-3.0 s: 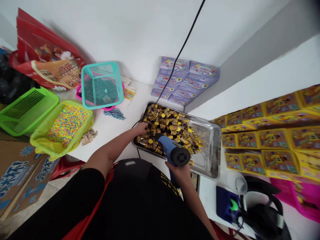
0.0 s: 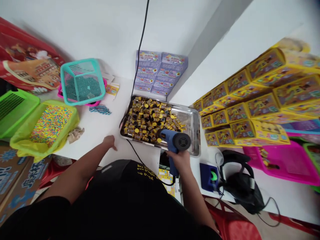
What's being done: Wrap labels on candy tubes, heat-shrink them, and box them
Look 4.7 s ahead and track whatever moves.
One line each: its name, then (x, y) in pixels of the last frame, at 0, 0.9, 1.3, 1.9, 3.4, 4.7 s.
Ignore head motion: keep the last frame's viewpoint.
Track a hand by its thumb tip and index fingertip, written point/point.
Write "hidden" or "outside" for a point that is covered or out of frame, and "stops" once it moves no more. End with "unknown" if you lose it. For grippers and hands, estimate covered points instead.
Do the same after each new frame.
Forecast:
blue heat gun: (174, 141) (169, 135) (179, 135) (182, 142) (189, 145) (182, 141)
right hand: (168, 150)/(170, 149) (163, 144)/(164, 143) (171, 142)/(174, 140) (175, 151)/(178, 150) (179, 151)/(181, 152) (174, 148)/(178, 143)

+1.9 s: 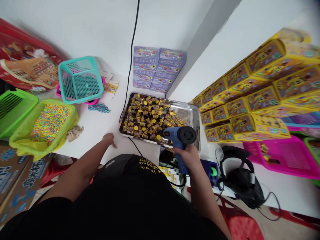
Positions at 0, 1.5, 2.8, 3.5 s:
blue heat gun: (180, 137) (188, 140) (180, 137) (190, 146)
left hand: (116, 149)/(112, 138) (147, 125)/(149, 117) (140, 134)/(141, 121) (144, 126)/(150, 122)
right hand: (173, 147)/(176, 146) (178, 147)/(180, 148) (172, 143)/(177, 139) (179, 153)/(181, 152)

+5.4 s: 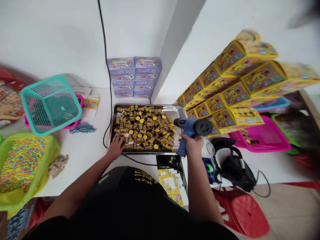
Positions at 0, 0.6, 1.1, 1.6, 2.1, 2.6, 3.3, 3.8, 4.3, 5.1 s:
blue heat gun: (191, 127) (197, 153) (196, 155) (151, 153) (132, 121) (146, 130) (145, 109) (146, 106) (171, 128) (185, 156)
left hand: (124, 146)/(123, 137) (125, 145)/(123, 136) (125, 145)/(123, 136) (110, 147)/(111, 146) (96, 170)/(96, 172) (97, 164)/(95, 170) (97, 163)/(95, 170) (97, 163)/(95, 170) (97, 161)/(94, 169) (99, 163)/(95, 170)
right hand: (181, 135)/(184, 136) (187, 161)/(190, 162) (188, 163)/(190, 165) (151, 167)/(151, 159) (129, 132)/(132, 128) (140, 139)/(144, 138) (139, 116)/(143, 115) (141, 115)/(145, 112) (163, 139)/(166, 137) (177, 166)/(178, 166)

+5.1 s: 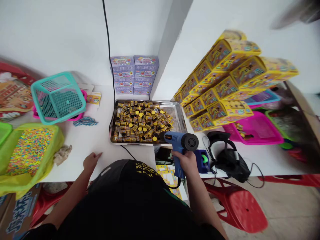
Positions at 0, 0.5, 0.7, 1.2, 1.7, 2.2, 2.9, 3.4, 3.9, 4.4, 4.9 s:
blue heat gun: (179, 142) (180, 144) (180, 143) (184, 141) (173, 133) (163, 126) (146, 140) (164, 109) (150, 97) (138, 96) (168, 104)
left hand: (101, 152)/(96, 160) (103, 155)/(98, 161) (103, 155)/(98, 161) (104, 156)/(98, 162) (103, 157)/(98, 162) (101, 159)/(97, 162) (102, 157)/(98, 162) (100, 159)/(96, 164) stops

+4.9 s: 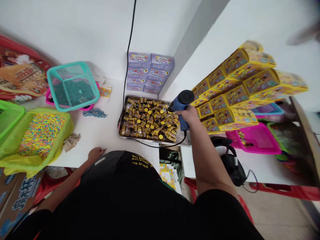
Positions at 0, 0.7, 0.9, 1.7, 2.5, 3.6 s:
blue heat gun: (181, 104) (194, 138) (192, 136) hidden (158, 123) (116, 89)
pile of yellow-capped candy tubes: (149, 120) (151, 115) (153, 115) (153, 118) (146, 119) (146, 119)
left hand: (105, 149)/(101, 155) (164, 129)/(165, 120) (160, 127)/(158, 120) (138, 136)/(140, 128) (111, 148)/(111, 147) (108, 130)/(108, 135)
right hand: (176, 112)/(179, 110) (183, 142)/(185, 145) (181, 140)/(183, 143) unknown

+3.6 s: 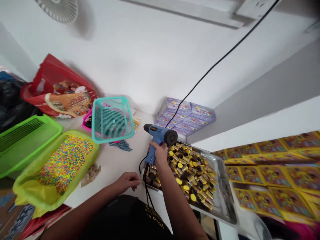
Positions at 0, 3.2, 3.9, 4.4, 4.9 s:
blue heat gun: (159, 136) (226, 176) (223, 178) stops
pile of yellow-capped candy tubes: (186, 172) (176, 169) (171, 167) (172, 166) (181, 169)
left hand: (140, 181)/(136, 184) (181, 143)/(180, 141) (181, 151)/(178, 147) (166, 154)/(166, 150) (150, 162)/(151, 156)
right hand: (151, 141)/(153, 142) (226, 178)/(231, 184) (206, 166)/(208, 169) (189, 159)/(190, 162) (165, 177)/(165, 173)

